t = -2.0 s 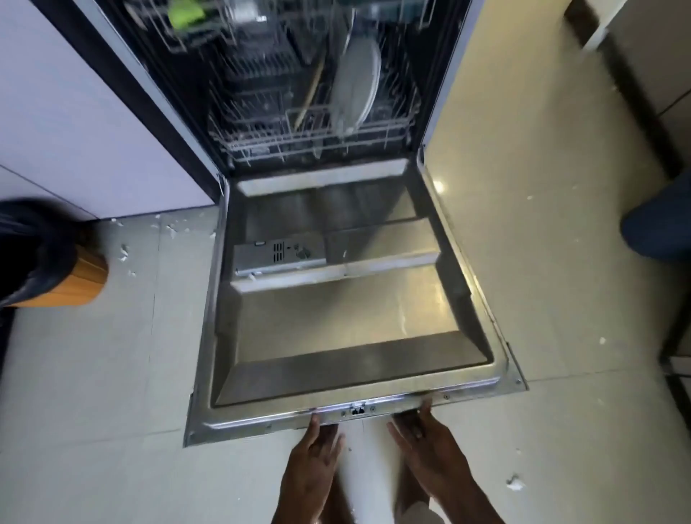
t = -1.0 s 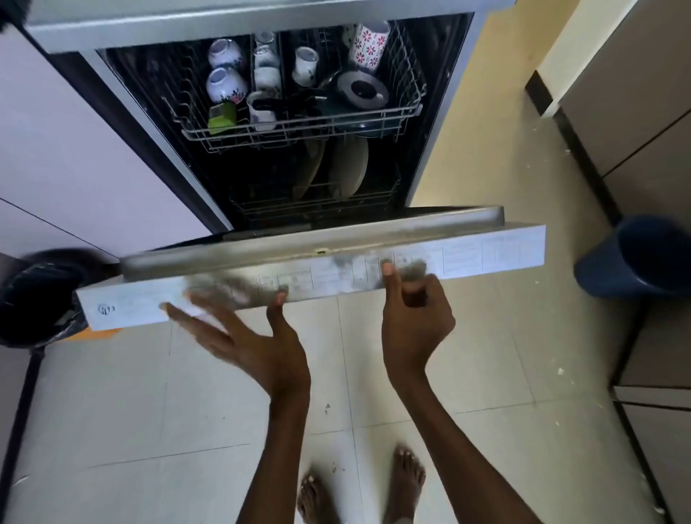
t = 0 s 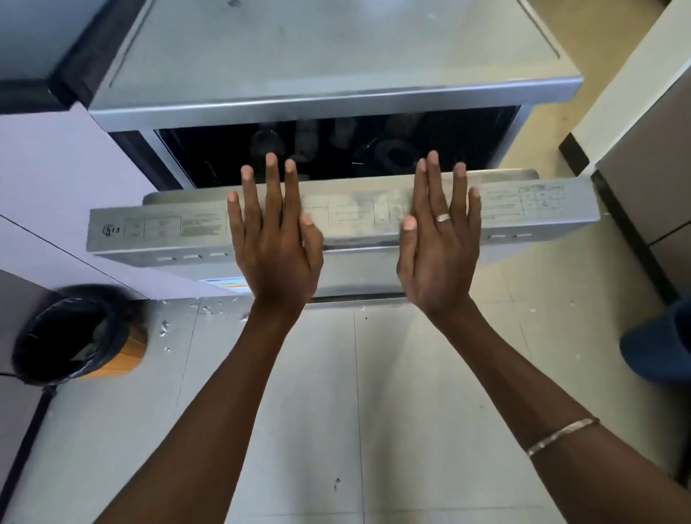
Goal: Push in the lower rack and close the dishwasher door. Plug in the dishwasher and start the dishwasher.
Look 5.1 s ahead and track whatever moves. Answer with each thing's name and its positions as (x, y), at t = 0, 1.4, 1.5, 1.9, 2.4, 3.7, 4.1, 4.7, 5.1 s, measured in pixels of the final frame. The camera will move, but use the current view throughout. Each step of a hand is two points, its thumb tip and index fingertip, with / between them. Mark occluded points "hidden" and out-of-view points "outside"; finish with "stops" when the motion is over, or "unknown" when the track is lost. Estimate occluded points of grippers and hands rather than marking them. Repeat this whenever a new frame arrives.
stainless steel dishwasher door: (351, 243) (350, 208) (350, 209) (348, 211) (346, 211) (335, 229) stops
left hand: (295, 211)/(281, 164) (301, 107)/(281, 84) (308, 112)/(282, 87) (301, 120)/(280, 89) (300, 121)/(284, 102) outside outside outside outside
right hand: (418, 211)/(431, 163) (400, 114)/(410, 80) (401, 111)/(412, 80) (405, 118)/(413, 77) (410, 111)/(413, 89) outside outside outside outside

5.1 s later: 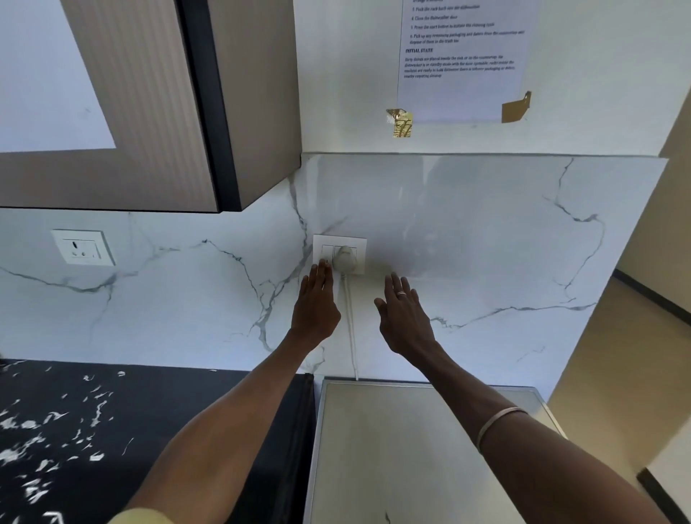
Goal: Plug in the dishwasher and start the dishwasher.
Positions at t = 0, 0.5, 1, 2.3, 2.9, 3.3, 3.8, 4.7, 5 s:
left hand: (324, 303)/(325, 264) (332, 303)/(327, 264) (318, 333)/(317, 297) outside outside outside outside outside outside
right hand: (382, 299)/(392, 274) (399, 293)/(409, 271) (406, 336)/(416, 311) outside outside outside outside outside outside

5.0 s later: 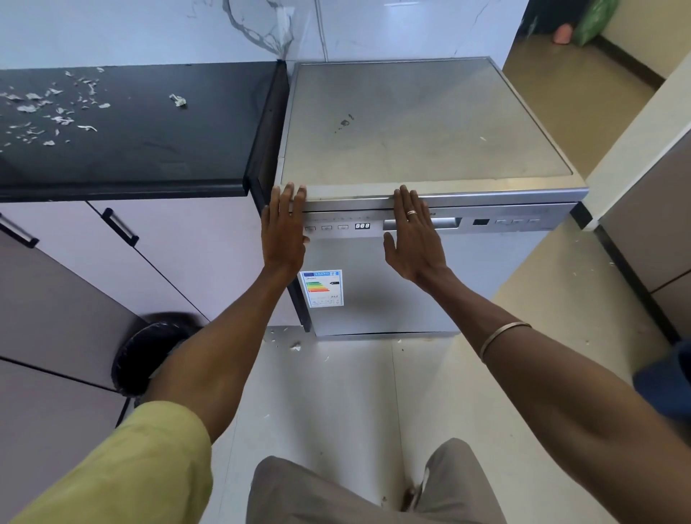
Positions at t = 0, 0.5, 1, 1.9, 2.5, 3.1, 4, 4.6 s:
left hand: (307, 238)/(300, 189) (309, 228)/(295, 189) (310, 212)/(303, 188) (312, 191)/(305, 173) (204, 186)/(192, 165) outside outside outside
right hand: (391, 234)/(402, 194) (400, 228)/(416, 193) (414, 209)/(423, 177) (471, 182)/(484, 154) (384, 166)/(395, 136) (94, 159)/(114, 129) outside outside

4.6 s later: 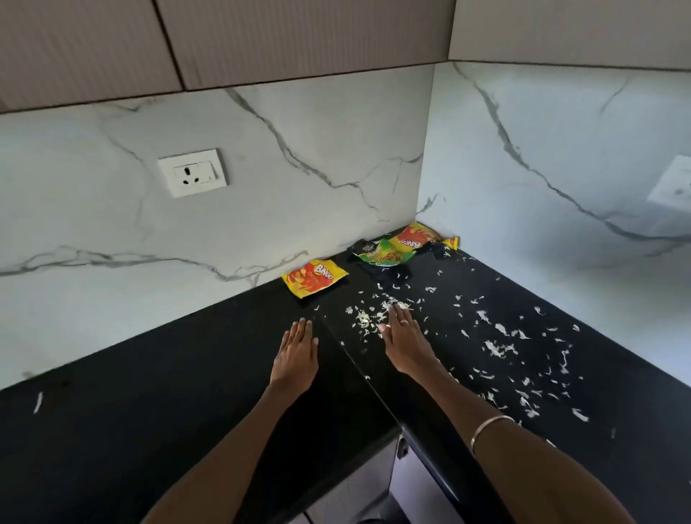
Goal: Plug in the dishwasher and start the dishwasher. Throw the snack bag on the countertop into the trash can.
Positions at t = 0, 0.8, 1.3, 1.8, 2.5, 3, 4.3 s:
yellow and red Bingo snack bag: (314, 278) (314, 278) (315, 274) (323, 263) (325, 287) (334, 289) hidden
green and black snack bag: (380, 252) (380, 252) (380, 252) (383, 252) (383, 253) (347, 270) (351, 294)
left hand: (312, 338)/(304, 320) (316, 286)/(313, 280) (308, 293)/(312, 282) (311, 277)/(309, 274) (322, 290)/(323, 278) (335, 291)/(338, 279) (340, 285)/(341, 283)
right hand: (383, 325)/(394, 306) (387, 267)/(394, 257) (387, 269)/(383, 258) (385, 270)/(377, 265) (390, 268)/(383, 261) (356, 278)/(347, 265) (402, 256)/(408, 245)

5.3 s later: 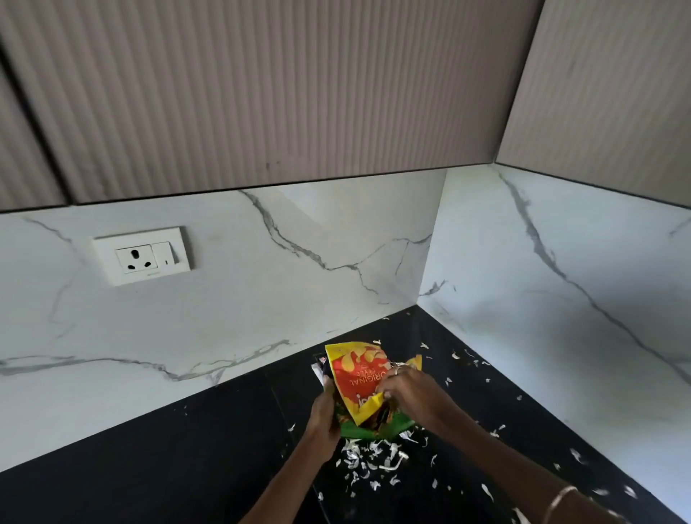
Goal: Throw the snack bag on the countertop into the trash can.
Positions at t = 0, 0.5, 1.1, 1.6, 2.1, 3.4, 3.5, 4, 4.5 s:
yellow and red Bingo snack bag: (320, 374) (321, 405) outside outside hidden hidden hidden hidden hidden
green and black snack bag: (376, 423) (388, 501) outside outside outside outside stops
torn yellow and red Bingo snack bag: (360, 378) (370, 437) outside outside outside outside stops
left hand: (330, 378)/(357, 390) (362, 448)/(363, 443) outside outside outside outside outside outside outside
right hand: (392, 391)/(376, 391) (405, 460)/(391, 461) outside outside outside outside outside outside outside

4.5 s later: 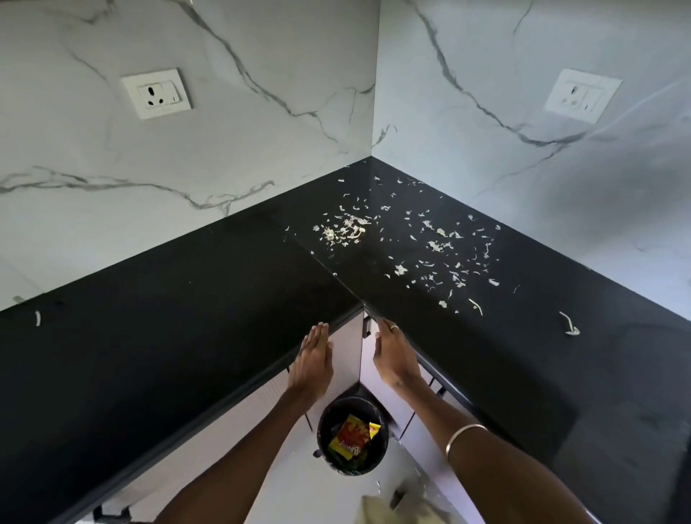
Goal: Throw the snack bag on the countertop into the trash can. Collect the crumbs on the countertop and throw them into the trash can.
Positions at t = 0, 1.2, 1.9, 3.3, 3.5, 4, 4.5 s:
white crumbs: (373, 234) (373, 234) (339, 231) (358, 241) (357, 231) (358, 247) (359, 248)
left hand: (328, 342)/(324, 322) (300, 236)/(284, 235) (304, 224)/(292, 222) (336, 197)/(328, 197) stops
right hand: (377, 338)/(376, 320) (340, 259)/(350, 236) (333, 226)/(352, 209) (397, 199)/(409, 192) (376, 200)/(380, 188) (399, 188)/(410, 181) (387, 182)/(396, 174)

